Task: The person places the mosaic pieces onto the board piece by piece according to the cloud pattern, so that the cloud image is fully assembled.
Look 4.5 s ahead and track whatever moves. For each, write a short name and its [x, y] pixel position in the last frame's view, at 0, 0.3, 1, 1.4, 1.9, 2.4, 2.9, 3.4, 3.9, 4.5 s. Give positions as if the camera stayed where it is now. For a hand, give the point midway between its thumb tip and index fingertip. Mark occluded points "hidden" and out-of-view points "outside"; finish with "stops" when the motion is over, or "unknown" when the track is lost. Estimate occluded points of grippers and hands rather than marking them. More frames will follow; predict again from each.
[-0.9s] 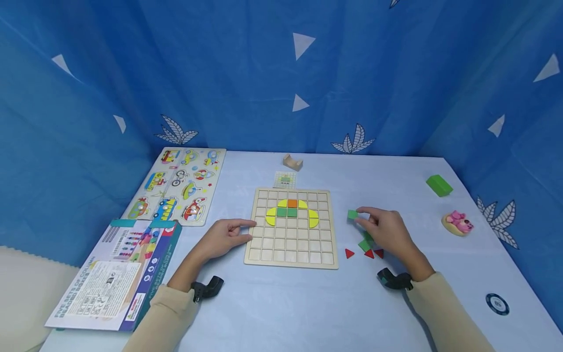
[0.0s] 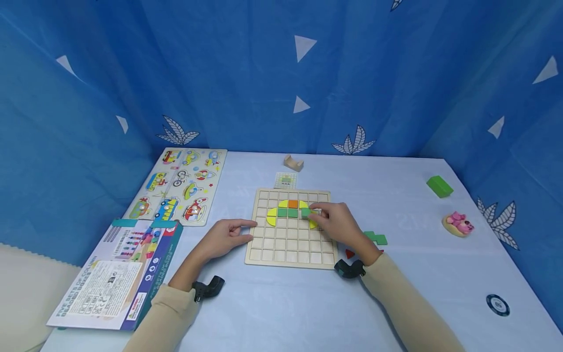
right hand: [308, 215] [305, 214] [305, 214] [306, 213] [316, 221] [366, 230] [384, 239] stops

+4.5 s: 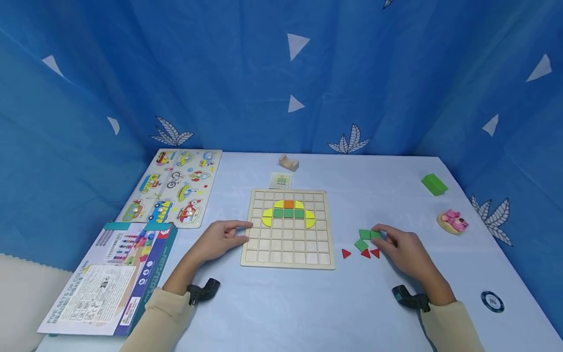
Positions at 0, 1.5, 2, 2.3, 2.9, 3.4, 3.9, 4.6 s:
green square tile: [376, 235] [300, 221] stops
right hand: [376, 238] [295, 225] [295, 226] [295, 226] [332, 229] [368, 236] stops

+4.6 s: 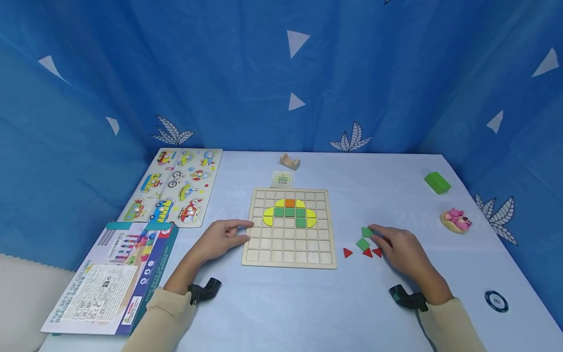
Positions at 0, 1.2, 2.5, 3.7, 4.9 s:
green square tile: [367, 232] [340, 229] [290, 221] stops
right hand: [373, 235] [344, 232] [290, 223] [292, 224] [367, 244]

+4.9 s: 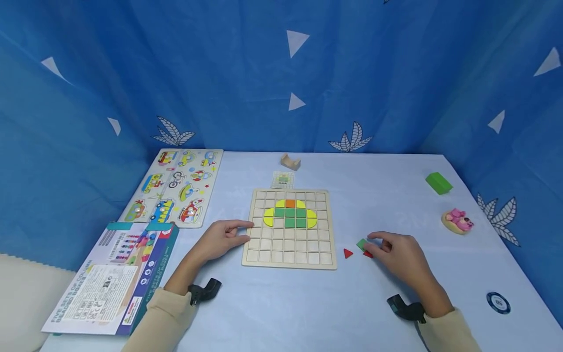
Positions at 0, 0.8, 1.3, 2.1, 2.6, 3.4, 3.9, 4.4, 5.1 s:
green square tile: [363, 244] [363, 244] [363, 242] [333, 239] [299, 235] [278, 223] stops
right hand: [368, 245] [365, 249] [365, 246] [333, 245] [297, 238] [277, 227] [276, 226] [276, 225] [301, 229]

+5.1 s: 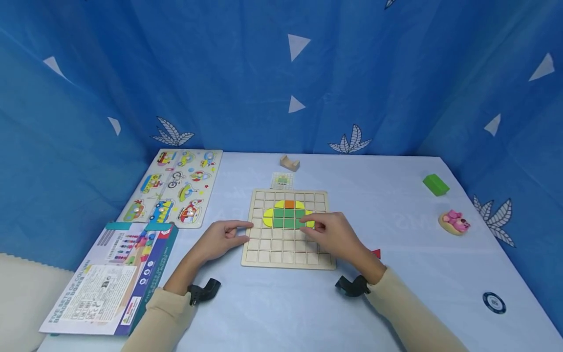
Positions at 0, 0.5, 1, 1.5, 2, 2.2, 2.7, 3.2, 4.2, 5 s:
red triangle tile: [346, 253] [346, 253] [346, 254] [345, 254] [343, 255] [340, 255] [320, 253] [293, 244] [277, 235] [277, 235]
right hand: [300, 229] [345, 251] [347, 256] [345, 259] [343, 259] [340, 258] [319, 258] [290, 248] [274, 237] [280, 231]

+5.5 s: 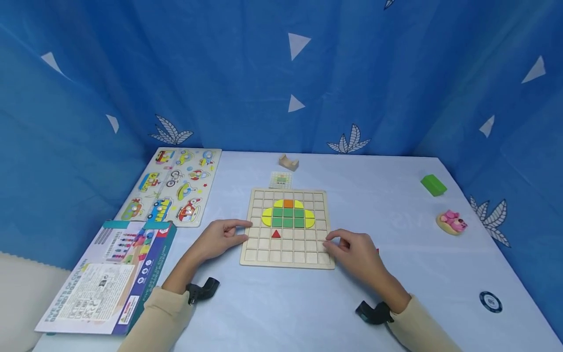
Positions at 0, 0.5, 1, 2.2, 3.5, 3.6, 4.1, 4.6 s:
red triangle tile: [366, 254] [366, 254] [365, 253] [348, 256] [288, 235] stops
right hand: [325, 246] [364, 256] [370, 259] [351, 261] [287, 238] stops

